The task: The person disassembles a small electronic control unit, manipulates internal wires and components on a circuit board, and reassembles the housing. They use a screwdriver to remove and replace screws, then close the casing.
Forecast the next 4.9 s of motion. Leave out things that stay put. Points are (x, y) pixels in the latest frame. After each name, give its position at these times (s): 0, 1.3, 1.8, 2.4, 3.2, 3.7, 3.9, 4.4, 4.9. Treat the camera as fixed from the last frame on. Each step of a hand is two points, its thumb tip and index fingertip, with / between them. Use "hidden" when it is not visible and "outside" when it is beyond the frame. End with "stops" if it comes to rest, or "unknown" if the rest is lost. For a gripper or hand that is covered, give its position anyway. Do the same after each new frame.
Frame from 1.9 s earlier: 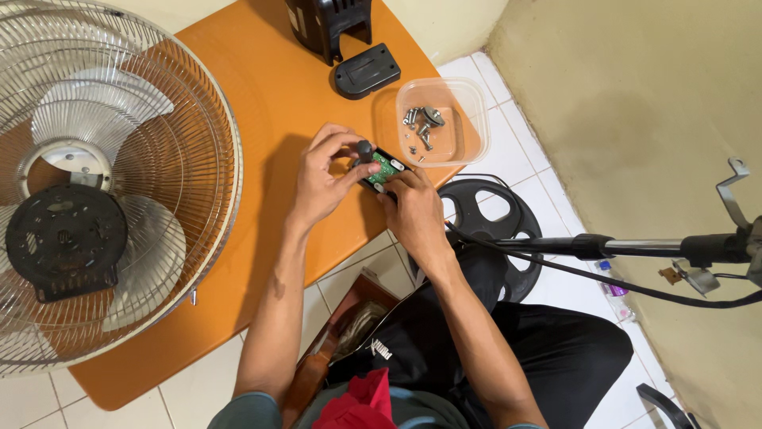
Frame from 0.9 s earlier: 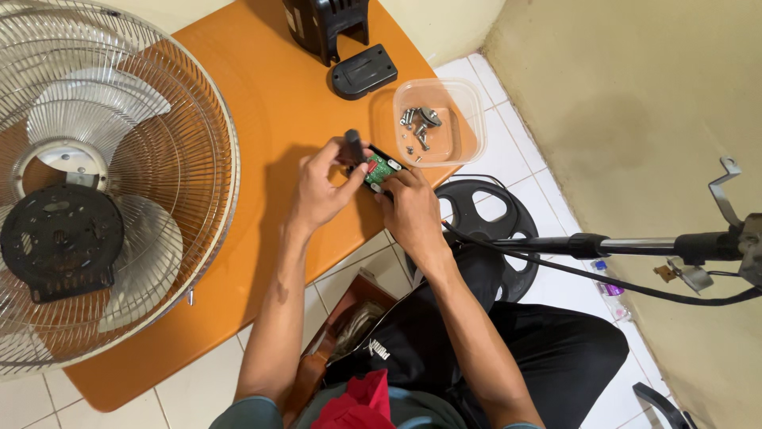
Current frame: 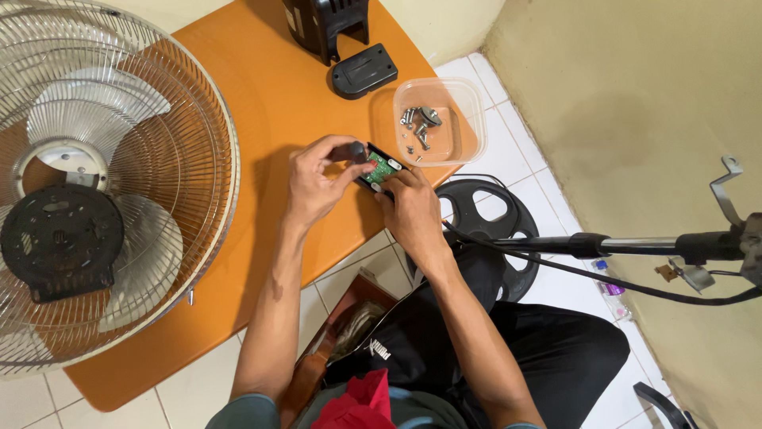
black-handled screwdriver: (356, 151) (356, 151) (363, 155) (393, 157) (471, 163) (446, 128) (423, 127) (417, 127) (451, 126)
black control unit with green circuit board: (379, 169) (379, 170) (380, 171) (385, 190) (384, 187) (394, 188) stops
left hand: (370, 165)/(362, 144) (371, 163)/(370, 146) (370, 170)/(364, 155) (398, 172)/(394, 149) (381, 212)/(381, 160) (390, 121)/(387, 99) (391, 126)/(391, 107) (387, 121)/(394, 112) (398, 135)/(396, 119)
right hand: (379, 199)/(383, 188) (378, 198)/(382, 187) (380, 198)/(381, 189) (398, 180)/(401, 169) (485, 137)/(482, 126) (435, 137)/(444, 128) (422, 140)/(423, 126) (419, 136)/(418, 124) (427, 134)/(441, 144)

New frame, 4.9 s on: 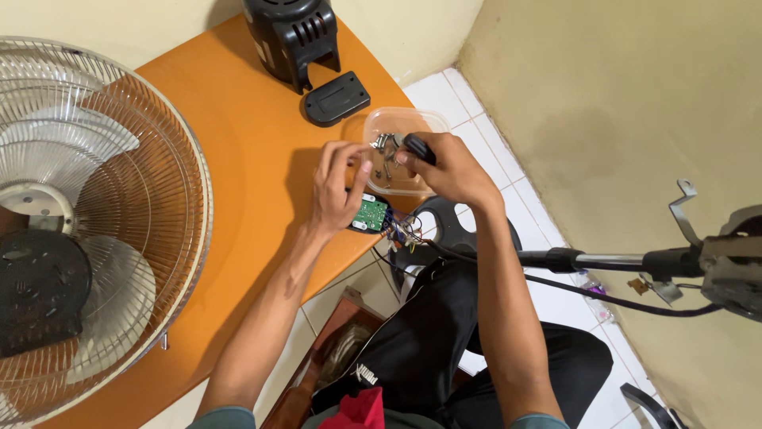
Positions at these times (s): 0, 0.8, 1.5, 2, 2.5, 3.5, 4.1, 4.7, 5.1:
black-handled screwdriver: (420, 150) (413, 165) (424, 172) (397, 210) (388, 208) (435, 200) (429, 179) (418, 171) (414, 172)
clear plastic container of screws: (404, 148) (404, 148) (404, 148) (404, 148) (404, 148) (404, 148) (394, 129) stops
left hand: (369, 161)/(366, 146) (373, 168)/(373, 162) (369, 164)/(372, 152) (357, 162)/(362, 160) (368, 194)/(369, 191) (370, 201)/(372, 191) (368, 204)/(373, 181) stops
right hand: (397, 159)/(412, 167) (389, 173)/(388, 174) (397, 179)/(398, 178) (380, 213)/(386, 214) (385, 211)/(383, 197) (412, 192)/(415, 185) (413, 176)/(441, 152) (411, 177)/(416, 160) (406, 180)/(412, 162)

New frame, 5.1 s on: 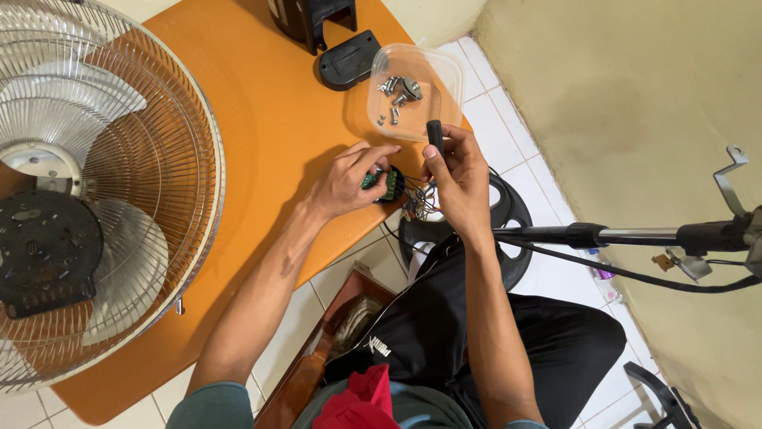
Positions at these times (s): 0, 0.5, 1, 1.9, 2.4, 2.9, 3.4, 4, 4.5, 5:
black-handled screwdriver: (436, 141) (415, 168) (425, 162) (435, 146) (419, 148) (414, 148) (405, 148) stops
left hand: (381, 176)/(394, 147) (384, 176)/(394, 142) (385, 175)/(395, 135) (386, 179)/(394, 142) (380, 178)/(387, 149) (379, 176)/(390, 150) (381, 174)/(389, 147) (370, 163)/(388, 149) (371, 161)/(386, 152) (377, 176)/(391, 149)
right hand: (428, 149)/(434, 130) (397, 175)/(410, 174) (409, 162)/(417, 162) (423, 145)/(428, 127) (413, 151)/(430, 123) (408, 155)/(422, 124) (401, 158)/(405, 122) (389, 155)/(404, 123) (387, 152)/(411, 131) (397, 159)/(405, 134)

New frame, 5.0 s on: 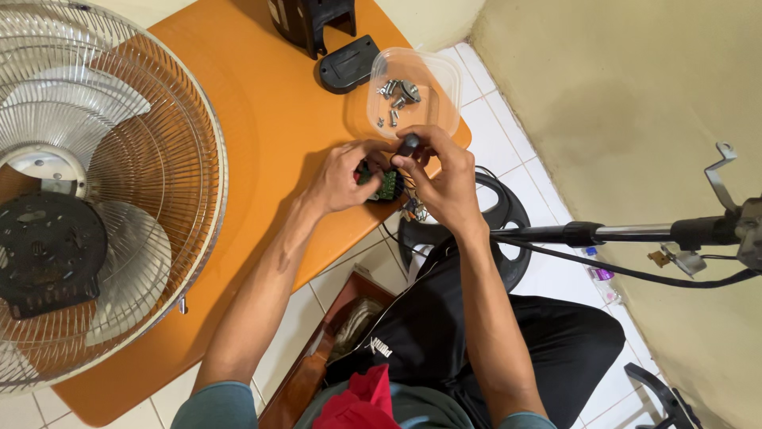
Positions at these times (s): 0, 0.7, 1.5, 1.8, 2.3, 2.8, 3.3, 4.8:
black-handled screwdriver: (406, 147) (404, 175) (389, 169) (389, 168) (421, 144) (417, 149) (405, 153) (410, 150)
left hand: (376, 175)/(390, 149) (383, 175)/(391, 156) (370, 145)/(376, 141) (372, 145)/(378, 143) (375, 163)/(382, 163) (375, 164)/(382, 162) (372, 166)/(383, 165) (383, 178)/(386, 161)
right hand: (395, 158)/(404, 133) (397, 181)/(400, 166) (395, 179)/(401, 169) (388, 177)/(400, 166) (421, 143)/(420, 131) (413, 147)/(415, 139) (403, 157)/(409, 138) (392, 163)/(406, 129)

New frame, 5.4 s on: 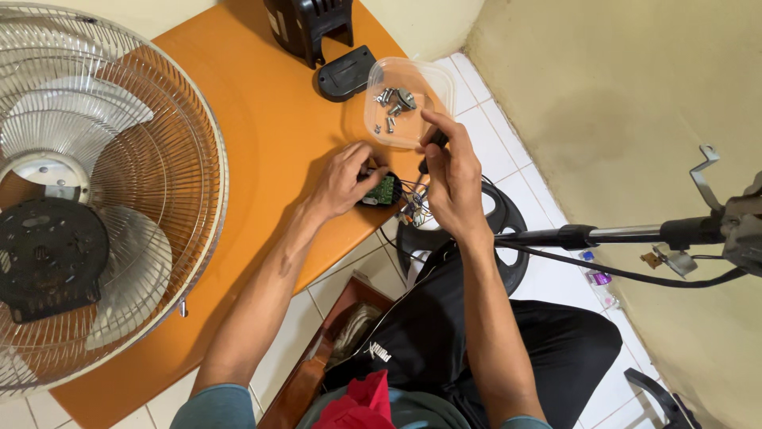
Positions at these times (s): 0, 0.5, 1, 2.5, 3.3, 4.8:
black-handled screwdriver: (430, 155) (408, 148) (445, 120) hidden (454, 187) (422, 213)
black control unit with green circuit board: (379, 188) (374, 188) (375, 188) (374, 184) (387, 166) (391, 155)
left hand: (384, 171)/(374, 164) (379, 158)/(377, 154) (384, 171)/(375, 163) (382, 209)/(378, 163) (399, 171)/(390, 146) (376, 154)/(395, 145)
right hand: (433, 149)/(425, 118) (387, 165)/(385, 149) (420, 133)/(421, 124) (408, 215)/(415, 180) (420, 189)/(441, 152) (404, 202)/(413, 174)

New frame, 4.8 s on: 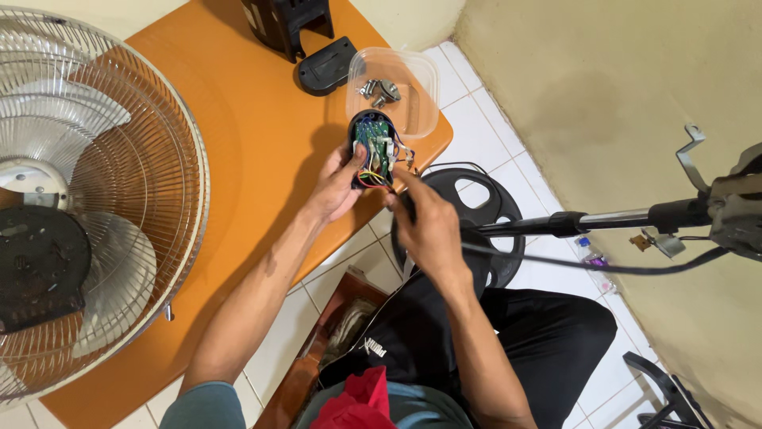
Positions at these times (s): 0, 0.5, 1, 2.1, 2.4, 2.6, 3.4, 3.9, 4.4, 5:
black-handled screwdriver: (405, 205) (396, 209) (422, 185) (398, 176) hidden hidden hidden (447, 196) (460, 199) (480, 207)
black control unit with green circuit board: (373, 148) (373, 152) (370, 155) (370, 156) (365, 153) (364, 152) (366, 151) (379, 143) (429, 141) (430, 149)
left hand: (358, 147)/(378, 138) (372, 165)/(389, 145) (385, 175)/(381, 125) (362, 151)/(369, 127) (353, 151)/(367, 121) (351, 151)/(369, 121) (370, 152)/(368, 114) (387, 140)/(379, 95) (438, 140)/(417, 91) (448, 163)/(420, 105)
right hand: (386, 194)/(394, 166) (376, 197)/(386, 197) (395, 171)/(406, 170) (377, 163)/(383, 148) (354, 180)/(361, 168) (352, 183)/(359, 168) (359, 186)/(375, 161) (422, 179)/(426, 162) (436, 185)/(448, 172) (440, 196)/(461, 178)

